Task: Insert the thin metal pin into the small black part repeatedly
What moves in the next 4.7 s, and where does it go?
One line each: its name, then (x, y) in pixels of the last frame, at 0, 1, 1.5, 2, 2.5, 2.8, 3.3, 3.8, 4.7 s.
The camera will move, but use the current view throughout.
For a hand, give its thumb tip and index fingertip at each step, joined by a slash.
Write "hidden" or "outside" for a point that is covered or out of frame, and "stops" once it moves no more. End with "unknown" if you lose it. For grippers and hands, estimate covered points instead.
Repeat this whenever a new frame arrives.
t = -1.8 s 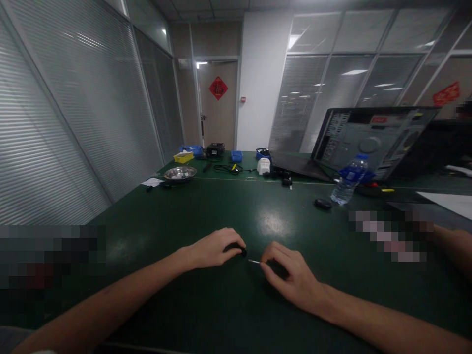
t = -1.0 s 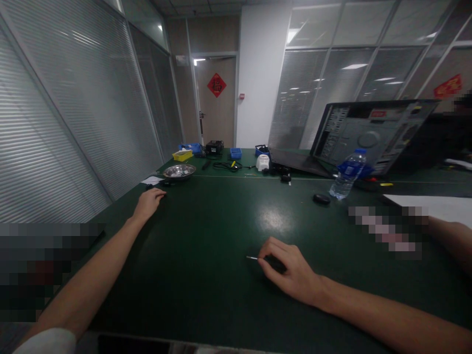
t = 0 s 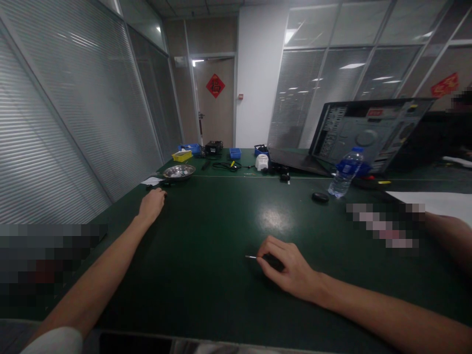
small black part: (165, 193) (184, 201) (244, 249) (247, 252) (247, 251) (248, 253) (251, 255) (245, 253) (245, 245)
left hand: (165, 197)/(168, 196) (186, 202)/(186, 202) (244, 253)/(244, 250) (246, 256)/(249, 250) (246, 252)/(250, 247) (248, 256)/(254, 253) (252, 258)/(254, 256) (245, 243)/(252, 242) (245, 249)/(253, 244)

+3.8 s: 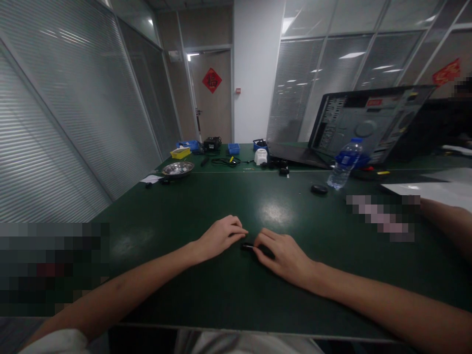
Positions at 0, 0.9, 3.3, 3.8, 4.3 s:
small black part: hidden hidden (169, 196) (171, 196) (220, 218)
left hand: (245, 236)/(252, 236) (245, 242)/(253, 237) (169, 196)/(169, 195) (171, 196)/(171, 197) (217, 219)/(219, 218)

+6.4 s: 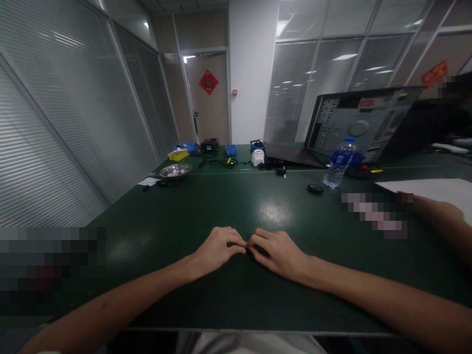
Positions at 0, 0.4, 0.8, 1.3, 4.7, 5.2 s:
small black part: hidden hidden hidden hidden (194, 201) (232, 229)
left hand: (247, 251)/(251, 250) (249, 253)/(252, 249) (239, 243)/(245, 243) (232, 225)/(241, 228) (194, 202)/(196, 201) (230, 231)/(234, 231)

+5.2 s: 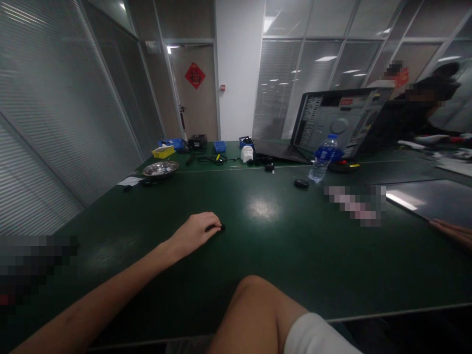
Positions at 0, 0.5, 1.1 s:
small black part: (222, 228) (232, 240) (235, 241)
left hand: (219, 230)/(224, 229) (231, 243)/(231, 241) (234, 243)/(237, 240)

